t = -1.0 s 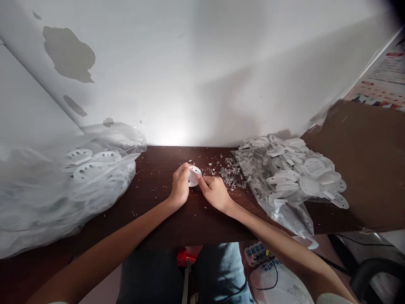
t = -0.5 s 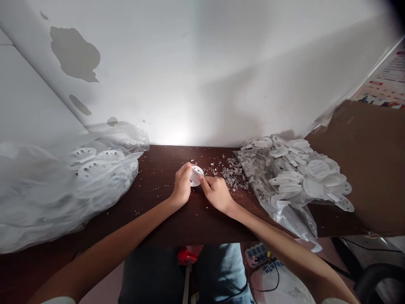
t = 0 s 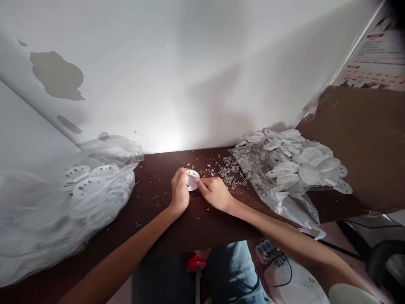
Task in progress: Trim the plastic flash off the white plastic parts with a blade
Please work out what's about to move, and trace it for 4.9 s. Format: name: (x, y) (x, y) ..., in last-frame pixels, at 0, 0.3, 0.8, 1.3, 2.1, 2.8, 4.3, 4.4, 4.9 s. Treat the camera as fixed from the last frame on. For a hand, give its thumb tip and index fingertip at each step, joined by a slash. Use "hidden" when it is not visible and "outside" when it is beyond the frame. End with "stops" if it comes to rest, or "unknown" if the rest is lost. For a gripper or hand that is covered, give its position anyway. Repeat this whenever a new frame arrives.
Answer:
white oval plastic part with holes: (192, 180) (192, 179) (193, 178) (195, 177) (195, 177) (195, 177) (202, 177) (202, 178) (203, 182)
thin blade tool with purple handle: (196, 179) (195, 178) (197, 177) (199, 176) (199, 177) (199, 178) (209, 165) (209, 167) (211, 178)
left hand: (186, 168)/(190, 175) (186, 168)/(190, 174) (186, 165)/(192, 171) (191, 167)/(194, 170) (189, 168)/(193, 171) (191, 168)/(193, 172) (199, 174)/(203, 173) (199, 173)/(203, 173) (199, 177)/(204, 179)
right hand: (196, 180)/(207, 193) (196, 181)/(205, 195) (197, 178)/(207, 192) (198, 178)/(209, 191) (198, 178)/(208, 191) (199, 179)/(208, 191) (205, 169)/(207, 172) (205, 170)/(206, 169) (205, 178)/(201, 176)

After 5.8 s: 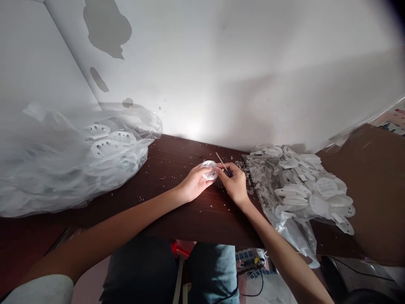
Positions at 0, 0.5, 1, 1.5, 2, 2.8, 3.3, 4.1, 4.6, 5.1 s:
white oval plastic part with holes: (209, 170) (210, 170) (211, 169) (210, 170) (203, 167) (205, 169) (215, 184) (218, 185) (217, 177) (212, 169)
thin blade tool with purple handle: (225, 167) (225, 167) (223, 168) (222, 166) (220, 164) (235, 161) (253, 168) (246, 178) (248, 166) (227, 167)
left hand: (213, 168)/(215, 164) (213, 168)/(215, 163) (214, 168)/(216, 161) (212, 167)/(215, 164) (213, 166)/(210, 161) (217, 171)/(212, 166) (222, 179)/(223, 180) (216, 175)/(224, 179) (221, 183)/(221, 177) (218, 183)/(218, 162)
right hand: (218, 168)/(217, 167) (219, 168)/(218, 167) (219, 170)/(217, 169) (217, 168)/(215, 166) (223, 165)/(226, 163) (244, 155)/(240, 159) (266, 158)/(251, 173) (260, 169)/(245, 186) (255, 154)/(248, 173) (221, 167)/(223, 172)

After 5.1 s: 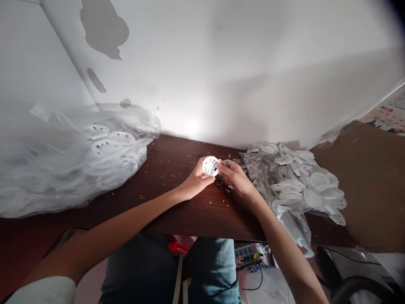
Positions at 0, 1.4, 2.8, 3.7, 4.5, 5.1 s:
white oval plastic part with holes: (211, 166) (215, 169) (209, 180) (209, 179) (209, 180) (210, 182)
thin blade tool with purple handle: (225, 164) (230, 163) (237, 176) (232, 181) (240, 175) (235, 179)
left hand: (216, 179)/(216, 160) (217, 170)/(219, 156) (202, 157)/(214, 177) (200, 156)/(213, 176) (201, 155)/(218, 176) (202, 155)/(217, 182)
right hand: (219, 164)/(221, 169) (223, 162)/(223, 170) (252, 162)/(238, 182) (242, 168)/(233, 184) (254, 162)/(243, 181) (248, 169)/(239, 184)

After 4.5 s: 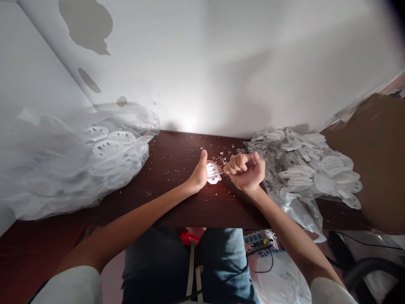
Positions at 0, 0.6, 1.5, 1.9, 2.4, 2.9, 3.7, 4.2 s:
thin blade tool with purple handle: (244, 165) (238, 170) (238, 164) (231, 160) (226, 165) (226, 167) (231, 165) (229, 168)
left hand: (202, 148)/(222, 168) (203, 148)/(220, 174) (204, 148)/(219, 169) (198, 148)/(215, 164) stops
right hand: (257, 151)/(247, 171) (251, 159)/(243, 175) (253, 149)/(242, 168) (245, 140)/(238, 163) (239, 148)/(233, 169) (237, 152)/(232, 172) (246, 152)/(237, 169) (240, 157)/(234, 172)

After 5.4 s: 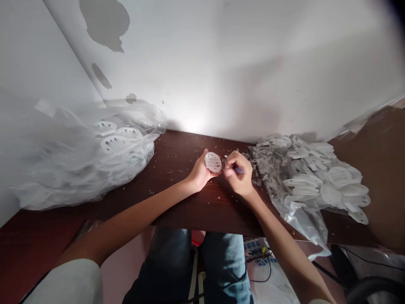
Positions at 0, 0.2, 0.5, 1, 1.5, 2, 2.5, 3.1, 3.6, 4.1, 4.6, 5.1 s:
white oval plastic part with holes: (213, 162) (210, 158) (220, 154) (213, 154) (212, 151) (211, 154) (209, 149) (210, 150) (210, 150) (211, 151) (213, 158) (203, 148)
thin blade tool with purple handle: (238, 171) (224, 173) (240, 160) (233, 155) (227, 160) (224, 162) (223, 157) (221, 158) (220, 159) (221, 159) (220, 159) (233, 158)
left hand: (208, 146)/(218, 159) (207, 148)/(214, 155) (219, 157)/(222, 155) (219, 160)/(218, 158) (218, 156)/(218, 154) (218, 158)/(217, 158) (216, 155)/(214, 156) (216, 155)/(213, 157) (217, 155)/(213, 158) (216, 156)/(212, 159) (216, 160)/(215, 164) (211, 151)/(208, 149)
right hand: (223, 170)/(226, 170) (216, 169)/(214, 164) (228, 156)/(227, 161) (227, 155)/(226, 153) (219, 160)/(222, 159) (221, 162)/(220, 160) (222, 160)/(219, 158) (221, 160)/(217, 159) (220, 161)/(217, 160) (221, 161)/(218, 160) (220, 163)/(217, 165) (240, 142)/(241, 148)

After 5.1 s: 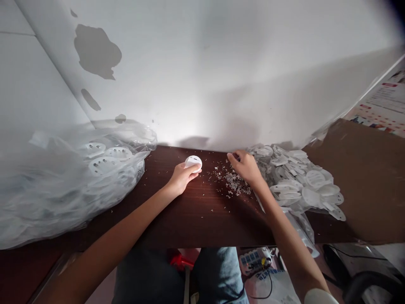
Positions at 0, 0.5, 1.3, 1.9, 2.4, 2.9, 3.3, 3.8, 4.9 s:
white oval plastic part with holes: (194, 163) (200, 167) (213, 182) stops
thin blade tool with purple handle: (223, 170) (234, 168) (229, 169) (221, 173) stops
left hand: (202, 165)/(199, 164) (204, 170)/(204, 168) (206, 183)/(209, 178) (207, 185)/(210, 178) (207, 184)/(209, 179) (206, 182)/(210, 178) (206, 182)/(209, 182) stops
right hand: (228, 156)/(229, 161) (230, 172)/(231, 174) (227, 171)/(227, 172) (215, 176)/(212, 179) (213, 180)/(213, 177) (214, 175)/(215, 181) (213, 179)/(214, 178) stops

